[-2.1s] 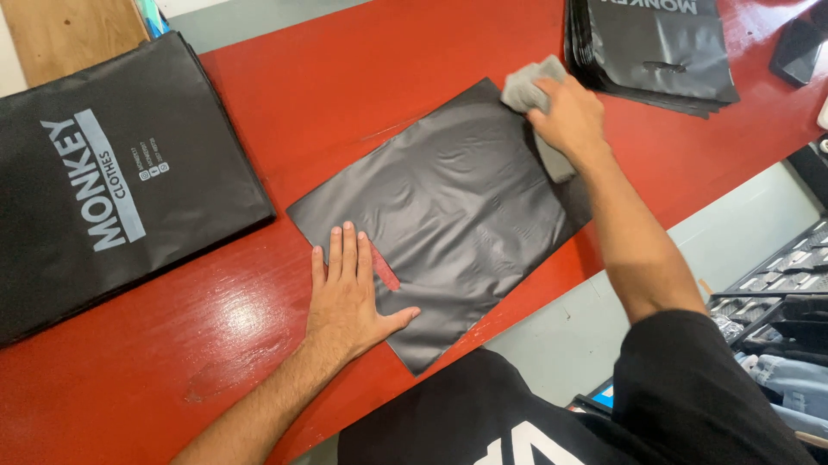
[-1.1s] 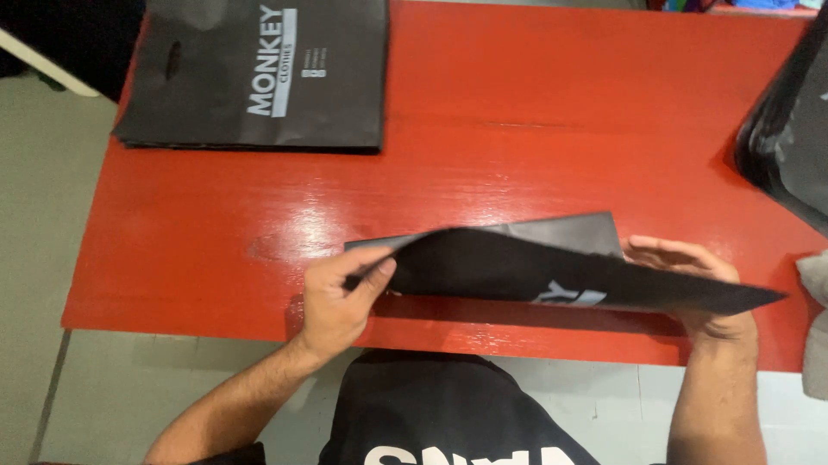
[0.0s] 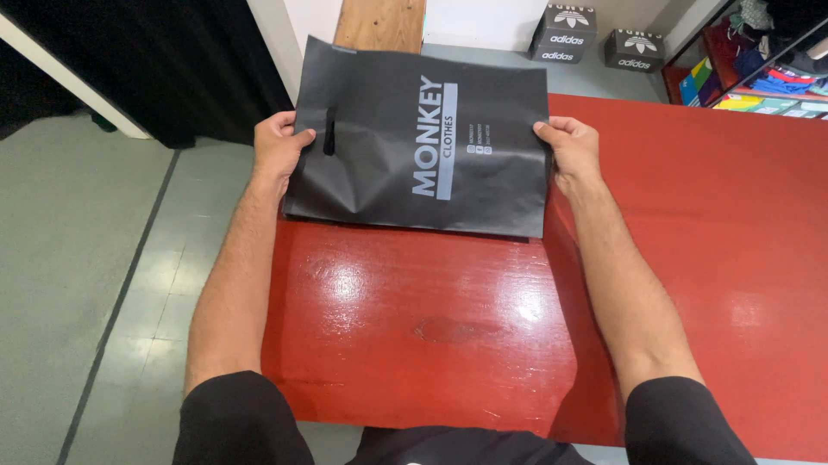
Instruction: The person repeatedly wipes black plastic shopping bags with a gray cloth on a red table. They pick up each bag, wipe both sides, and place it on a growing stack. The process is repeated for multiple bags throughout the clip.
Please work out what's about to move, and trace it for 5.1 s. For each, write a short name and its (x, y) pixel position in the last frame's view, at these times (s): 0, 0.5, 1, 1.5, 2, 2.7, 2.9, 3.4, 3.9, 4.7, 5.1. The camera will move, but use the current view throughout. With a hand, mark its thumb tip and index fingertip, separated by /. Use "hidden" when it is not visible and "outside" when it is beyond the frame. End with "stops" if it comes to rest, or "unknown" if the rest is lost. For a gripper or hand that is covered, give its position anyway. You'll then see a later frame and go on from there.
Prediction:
black plastic shopping bag: (420, 139) (411, 148) (401, 150) stops
left hand: (314, 132)/(307, 115) (310, 141)/(295, 122) (301, 131)/(281, 115) (477, 155)/(482, 118) outside outside outside outside outside outside (797, 344)/(821, 341)
right hand: (535, 126)/(545, 120) (522, 134)/(539, 123) (545, 129)/(546, 127) (823, 307)/outside outside outside outside outside outside outside outside

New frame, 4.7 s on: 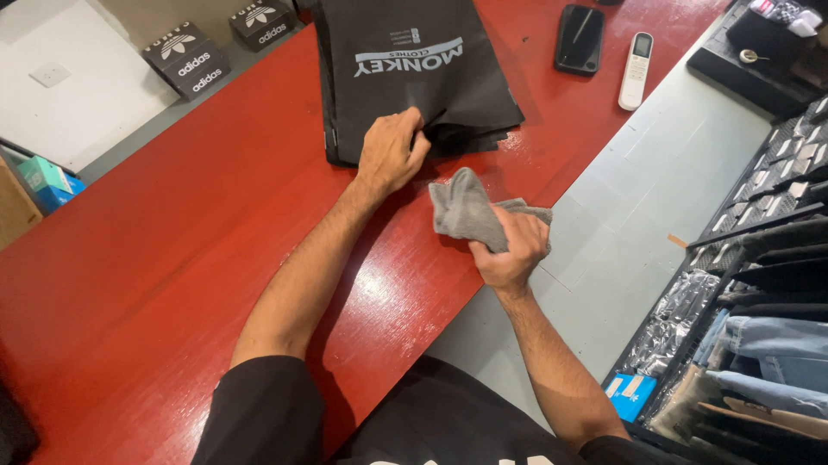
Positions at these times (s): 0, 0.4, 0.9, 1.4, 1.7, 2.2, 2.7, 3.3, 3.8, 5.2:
gray cloth: (479, 214) (558, 208) (51, 458) (182, 186) (231, 377) (496, 319) (536, 333) (319, 313) (362, 236) (409, 216)
black plastic shopping bag: (411, 62) (328, 226) (226, 394) (189, 419) (212, 386) (223, 407) (155, 419) (212, 379) (211, 379) outside
left hand: (421, 136)/(419, 132) (289, 333)/(301, 314) outside/(188, 458) outside/(194, 451) outside/(196, 452) outside outside/(3, 408) (139, 418)/(45, 397) (169, 417)/(113, 384) outside
right hand: (471, 236)/(492, 210) (562, 223)/(605, 219) (171, 428)/(100, 427) (262, 207)/(225, 176) (309, 379)/(271, 352) (522, 311)/(529, 271) (562, 328)/(580, 292) (366, 338)/(340, 301) (377, 256)/(359, 223) (247, 283)/(228, 247)

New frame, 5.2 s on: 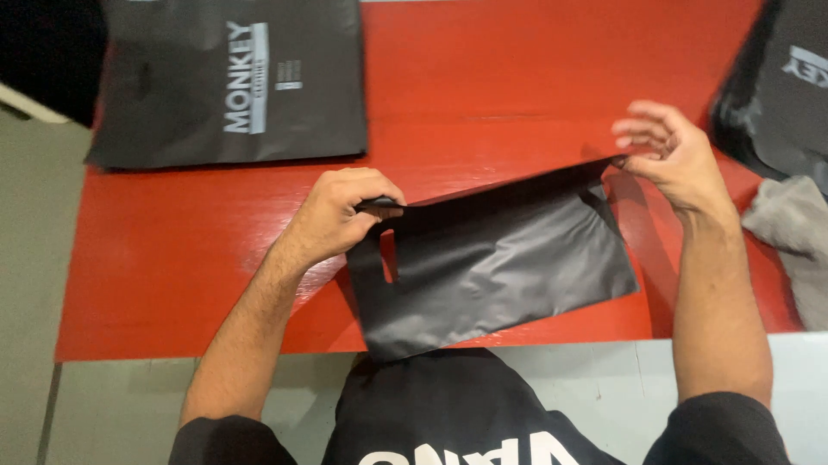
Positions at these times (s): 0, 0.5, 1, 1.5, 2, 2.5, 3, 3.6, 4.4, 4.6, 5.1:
gray cloth: (794, 239) (794, 239) (794, 239) (794, 239) (794, 239) (794, 239) (794, 239) (794, 239) (756, 268) (761, 269) (768, 266)
black plastic shopping bag: (492, 258) (314, 133) (253, 70) (263, 80) (267, 79) (268, 79) (270, 77) (274, 94) stops
black plastic shopping bag: (789, 84) (789, 84) (789, 84) (789, 84) (789, 84) (789, 84) (789, 84) (789, 84) outside outside outside
left hand: (391, 211)/(397, 209) (33, 68)/(30, 71) (10, 139)/(23, 131) (123, 166)/(99, 140) (130, 174)/(104, 144) (133, 169)/(108, 142) (132, 168)/(105, 141) (101, 151)/(77, 130) (767, 184)/(773, 175) (796, 197)/(811, 179) (802, 187)/(811, 182)
right hand: (613, 167)/(633, 130) (423, 26)/(427, 26) (354, 126)/(333, 120) (351, 144)/(340, 137) (356, 154)/(347, 140) (337, 163)/(337, 134) (341, 158)/(341, 135) (401, 174)/(416, 125) (744, 294)/(764, 267) (750, 293)/(769, 268) (759, 293)/(775, 268)

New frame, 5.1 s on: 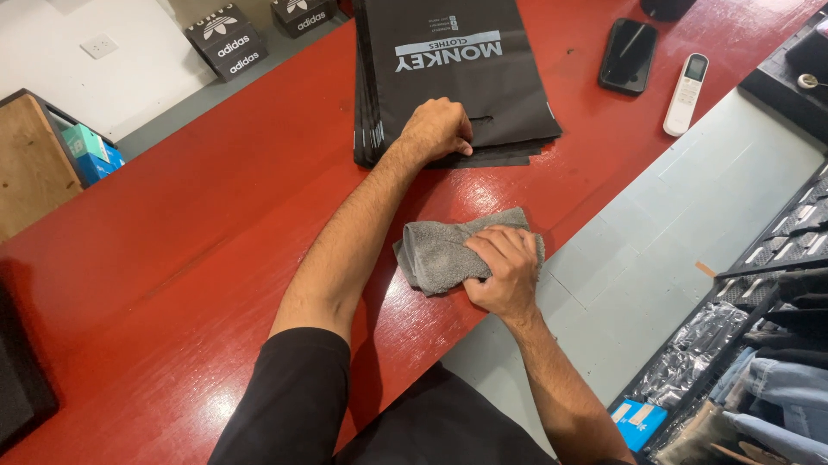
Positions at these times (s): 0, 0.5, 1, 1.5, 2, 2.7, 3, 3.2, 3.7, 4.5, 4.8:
gray cloth: (459, 251) (458, 261) (459, 315) outside (85, 419) (523, 371) (507, 383) (511, 394) (449, 408) (353, 425) (385, 413)
black plastic shopping bag: (455, 58) (452, 68) (321, 307) outside outside (189, 417) (115, 409) outside outside (10, 410) outside
left hand: (469, 148)/(472, 140) (464, 145)/(467, 140) (295, 340)/(294, 347) outside/(192, 390) (198, 439)/(161, 358) (158, 344)/(100, 311) (38, 268)/(45, 279) outside outside (221, 425)/(223, 417) outside
right hand: (476, 270)/(465, 248) (473, 268)/(468, 253) (502, 307)/(533, 296) (193, 411)/(134, 393) (277, 360)/(236, 327) (572, 359)/(587, 317) (563, 370)/(573, 326) (566, 377)/(583, 334) (519, 377)/(528, 335) (447, 376)/(446, 333) (470, 376)/(472, 333)

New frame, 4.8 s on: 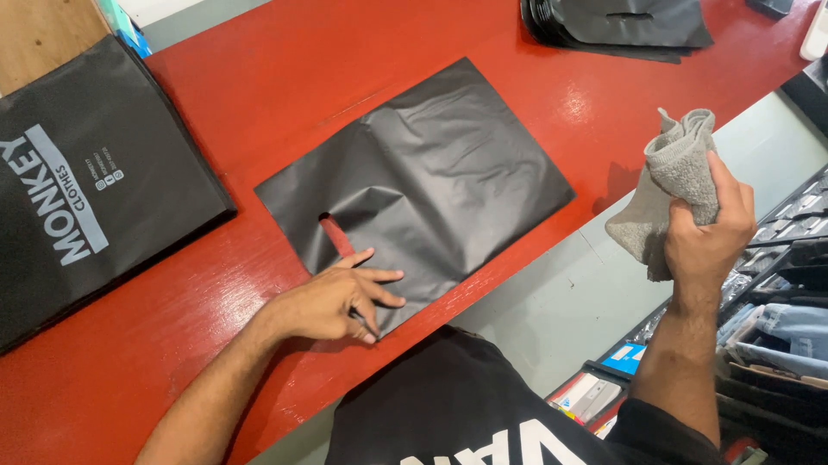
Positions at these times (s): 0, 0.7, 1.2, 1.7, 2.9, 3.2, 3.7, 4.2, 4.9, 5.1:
gray cloth: (670, 187) (554, 147) (571, 116) (406, 90) (544, 33) (539, 34) (520, 47) (557, 62) (571, 121) (571, 121)
black plastic shopping bag: (414, 191) (418, 183) (432, 187) (421, 195) (365, 232) (358, 228) (366, 240) (395, 207) (334, 271) (330, 325)
left hand: (372, 352)/(371, 346) (399, 357)/(410, 291) (395, 279)/(337, 202) (363, 239)/(295, 182) (482, 87)/(457, 56) (481, 76)/(435, 42) (368, 177)/(312, 152) (314, 174)/(293, 185) outside outside
right hand: (687, 198)/(713, 151) (574, 173)/(577, 118) (580, 161)/(574, 124) (435, 122)/(411, 96) (500, 106)/(500, 42) (495, 110)/(496, 42) (501, 120)/(479, 79) (548, 114)/(530, 79) (397, 159)/(389, 69) (372, 207)/(360, 210)

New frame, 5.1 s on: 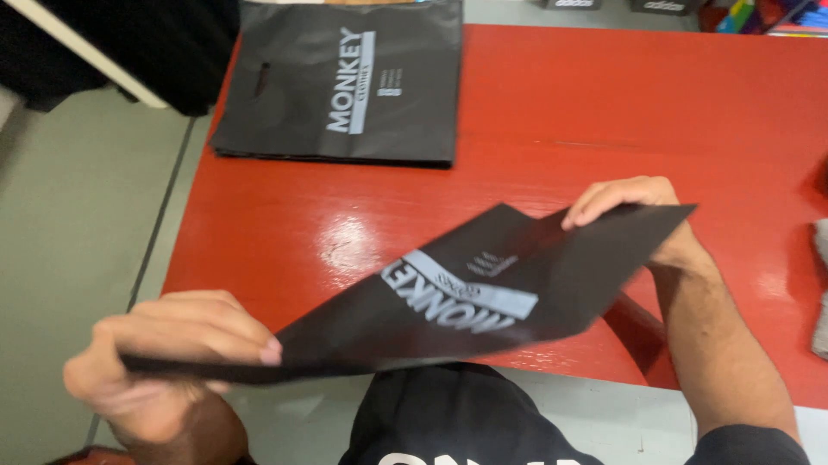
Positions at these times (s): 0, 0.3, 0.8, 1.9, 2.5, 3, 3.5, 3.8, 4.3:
gray cloth: (822, 287) (822, 287) (822, 287) (822, 287) (822, 287) outside outside outside outside
black plastic shopping bag: (446, 294) (399, 209) (383, 88) (381, 93) (337, 86) stops
left hand: (234, 388)/(230, 368) (195, 146)/(138, 173) (141, 79)/(132, 57) (206, 139)/(226, 105) (323, 130)/(311, 102) (523, 131)/(525, 97) outside outside outside
right hand: (603, 227)/(582, 223) (523, 132)/(539, 144) (480, 83)/(481, 71) (464, 129)/(444, 119) (691, 217)/(694, 179) outside (826, 342)/(821, 335) (825, 349)/(818, 337) outside/(821, 335)

